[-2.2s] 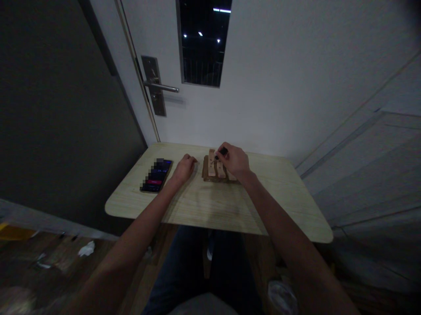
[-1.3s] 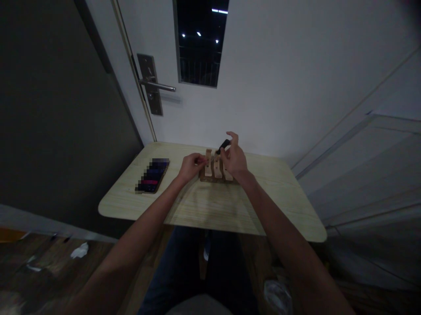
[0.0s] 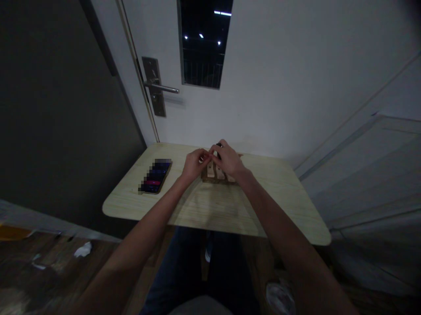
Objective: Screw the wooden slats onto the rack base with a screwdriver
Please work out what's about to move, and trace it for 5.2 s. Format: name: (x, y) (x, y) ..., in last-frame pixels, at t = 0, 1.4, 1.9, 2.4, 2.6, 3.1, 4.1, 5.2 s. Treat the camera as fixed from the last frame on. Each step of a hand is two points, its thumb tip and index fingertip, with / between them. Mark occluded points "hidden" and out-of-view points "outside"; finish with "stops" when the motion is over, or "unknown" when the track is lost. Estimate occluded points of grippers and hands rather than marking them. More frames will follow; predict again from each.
left hand: (211, 157)/(209, 158) (210, 165)/(210, 165) stops
right hand: (212, 155)/(210, 155) (216, 149)/(216, 145) (215, 151)/(214, 147) (215, 152)/(214, 148) (215, 152)/(214, 148) (215, 156)/(211, 148) (213, 153)/(211, 145) (214, 148)/(208, 143)

